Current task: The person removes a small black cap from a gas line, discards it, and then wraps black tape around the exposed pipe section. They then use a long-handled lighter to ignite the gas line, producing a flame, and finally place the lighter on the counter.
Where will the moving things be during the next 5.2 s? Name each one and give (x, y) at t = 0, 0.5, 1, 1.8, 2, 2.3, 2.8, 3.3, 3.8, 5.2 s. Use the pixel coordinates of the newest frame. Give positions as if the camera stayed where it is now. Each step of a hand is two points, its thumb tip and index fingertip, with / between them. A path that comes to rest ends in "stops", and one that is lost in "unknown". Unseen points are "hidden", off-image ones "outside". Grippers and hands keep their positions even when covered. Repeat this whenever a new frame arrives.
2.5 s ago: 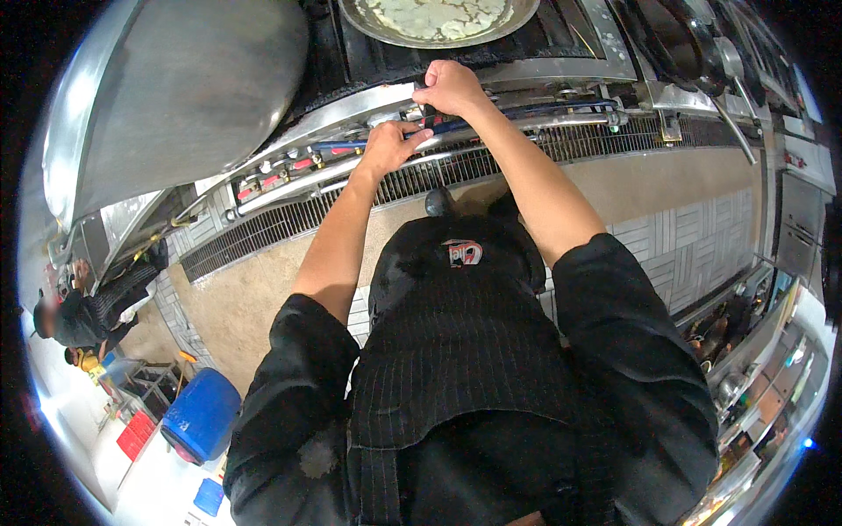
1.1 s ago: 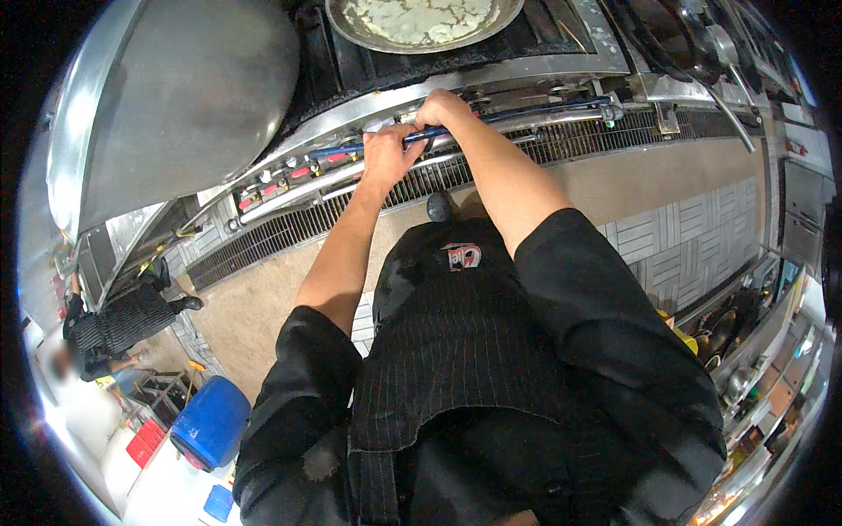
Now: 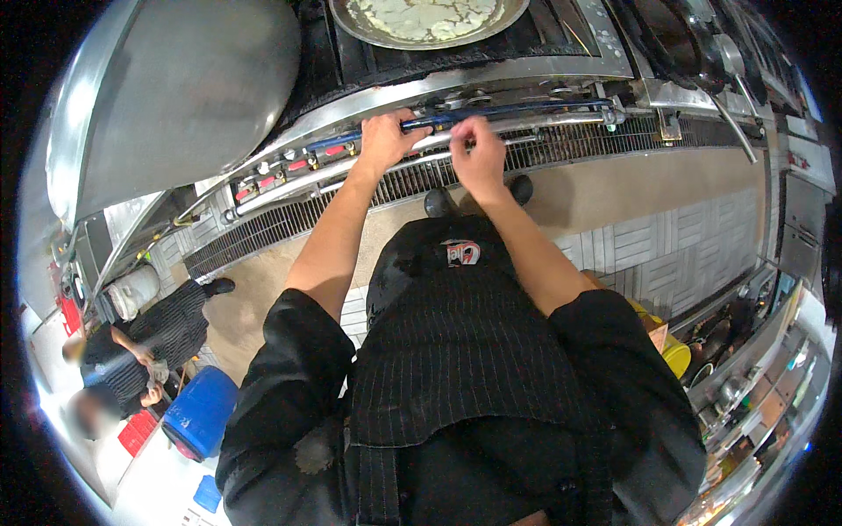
black tape roll: hidden (420, 109) (447, 167) (431, 106) (427, 93) (445, 149) (441, 98) (440, 89) (455, 130) hidden
left hand: (431, 131)/(412, 122) (429, 132)/(414, 122) (425, 123)/(420, 116) stops
right hand: (448, 135)/(458, 132) (410, 103)/(426, 97) (443, 165)/(456, 159) (416, 113)/(429, 108) (429, 97)/(442, 90) (442, 157)/(460, 154) (444, 107)/(456, 100) (444, 106)/(463, 99) (467, 135)/(472, 132) (434, 107)/(446, 102)

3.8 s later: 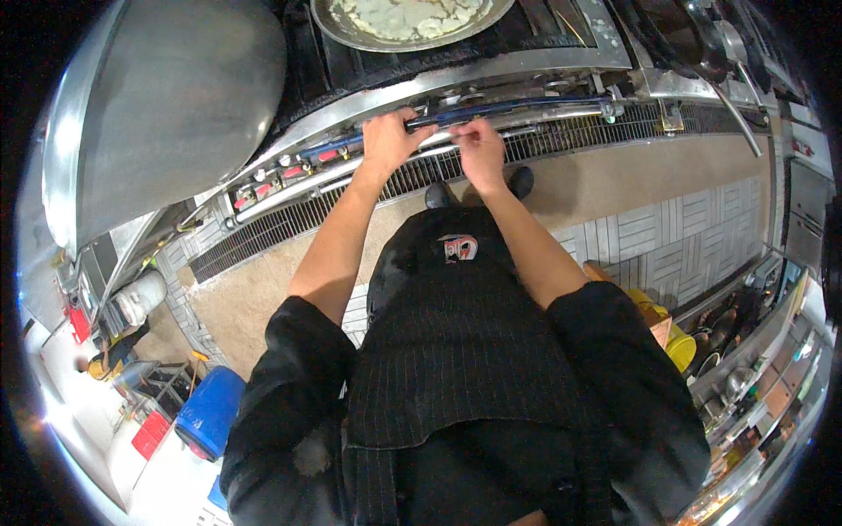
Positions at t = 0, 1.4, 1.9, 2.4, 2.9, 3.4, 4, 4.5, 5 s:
black tape roll: (447, 130) hidden (423, 118) (450, 115) (413, 90) (443, 137) (409, 91) (426, 153) (415, 118)
blue gas hose: (437, 118) (426, 122) (415, 118) (431, 120) (421, 118) (429, 125) (423, 124) stops
left hand: (437, 130)/(412, 120) (435, 129)/(414, 117) (418, 122)/(417, 116) (433, 131)/(411, 118) (420, 131)/(415, 119) (429, 140)/(413, 122) (415, 136)/(408, 121) (431, 140)/(412, 125) (423, 139)/(408, 128)
right hand: (460, 134)/(465, 131) (425, 107)/(438, 102) (421, 135)/(439, 128) (450, 110)/(455, 106) (407, 111)/(426, 97) (443, 141)/(452, 137) (404, 107)/(420, 95) (433, 159)/(440, 152) (404, 121)/(419, 112)

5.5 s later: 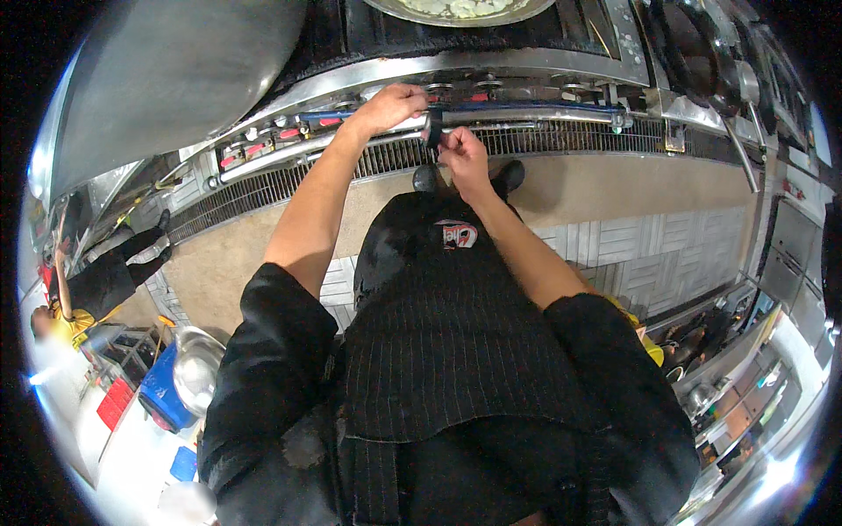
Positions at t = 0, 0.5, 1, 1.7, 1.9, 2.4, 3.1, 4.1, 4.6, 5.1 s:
black tape roll: (433, 135) (431, 133) (429, 130) (421, 95) (411, 71) (437, 127) (414, 85) (404, 87) (430, 81) (409, 104)
blue gas hose: (442, 108) (435, 108) (440, 103) (431, 107) (418, 101) (436, 108) (405, 98) (399, 98) (415, 102) (401, 105)
left hand: (436, 113)/(426, 107) (434, 114)/(412, 99) (420, 111)/(419, 94) (431, 117)/(409, 98) (417, 112)/(410, 97) (430, 123)/(408, 107) (406, 99)/(405, 94) (402, 100)/(399, 90) (422, 115)/(399, 102) (397, 103)/(397, 103)
right hand: (439, 150)/(451, 145) (422, 96)/(434, 93) (434, 142)/(443, 134) (407, 88)/(419, 85) (410, 80)/(423, 70) (447, 129)/(450, 124) (411, 105)/(424, 95) (404, 110)/(414, 95) (428, 91)/(444, 87) (413, 124)/(425, 110)

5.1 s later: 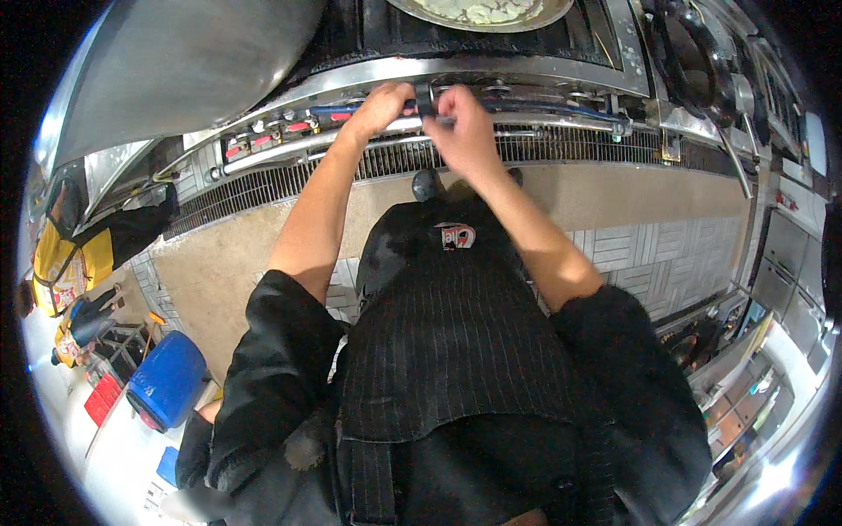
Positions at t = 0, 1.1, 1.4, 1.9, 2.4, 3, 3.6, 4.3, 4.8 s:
black tape roll: (425, 101) (438, 102) (433, 126) (428, 80) (440, 124) (441, 69) (450, 82) (454, 124) (439, 86)
blue gas hose: (413, 104) (424, 96) (449, 101) (442, 100) (451, 99) (442, 90) (443, 101) (453, 101) (453, 97)
left hand: (410, 102)/(409, 102) (424, 100)/(419, 98) (437, 115)/(414, 104) (431, 111)/(418, 100) (439, 113)/(418, 99) (432, 95)/(425, 89) (451, 112)/(425, 96) (449, 107)/(432, 97) (447, 107)/(433, 97)
right hand: (427, 121)/(440, 109) (429, 115)/(449, 98) (443, 141)/(452, 134) (420, 77)/(433, 68) (450, 134)/(458, 126) (437, 81)/(456, 64) (446, 84)/(464, 84) (453, 133)/(461, 127) (431, 81)/(445, 80)

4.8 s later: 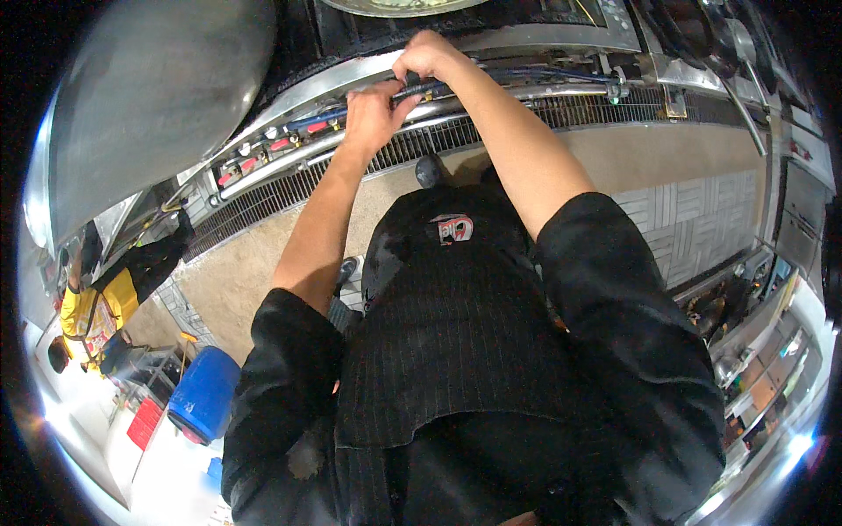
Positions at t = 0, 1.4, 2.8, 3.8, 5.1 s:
black tape roll: (409, 78) (431, 96) hidden (417, 67) hidden
left hand: (418, 99)/(403, 90) (417, 98)/(406, 87) (434, 103)/(409, 93) (432, 93)/(406, 86) (439, 98)/(409, 89)
right hand: (399, 74)/(414, 70) (431, 113)/(447, 97) (448, 94)/(460, 83) (442, 80)/(456, 75) (406, 74)/(429, 67)

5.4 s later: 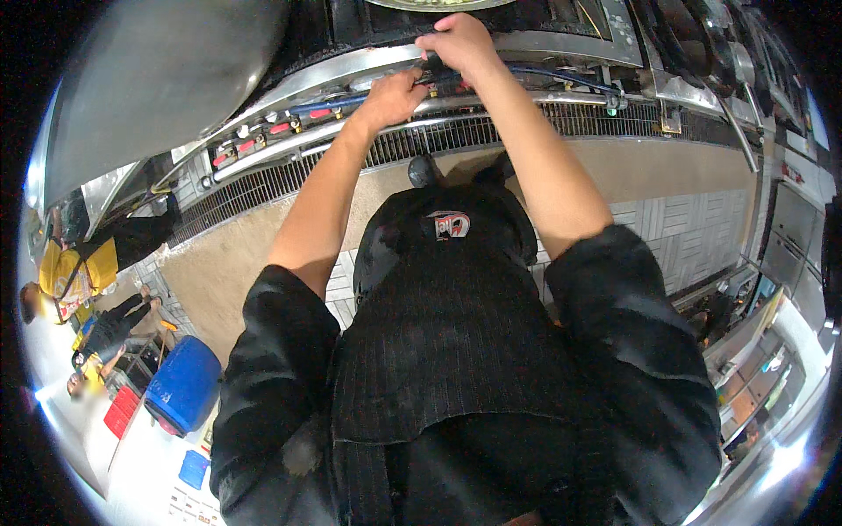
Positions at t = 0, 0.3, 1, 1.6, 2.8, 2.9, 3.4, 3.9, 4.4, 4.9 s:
black tape roll: (429, 57) (435, 113) (423, 50) hidden hidden (418, 67) (426, 110) (423, 117) (421, 124) (411, 76)
blue gas hose: (437, 76) (441, 79) (426, 75) (435, 84) (431, 84) (430, 83) (430, 81) (427, 83) (432, 83) (429, 94)
right hand: (420, 55)/(439, 50) (436, 127)/(446, 118) (414, 59)/(432, 49) (454, 92)/(464, 85) (407, 67)/(424, 55) (402, 58)/(417, 50) (433, 122)/(440, 111) (396, 60)/(416, 53) (420, 135)/(431, 131) (396, 65)/(419, 67)

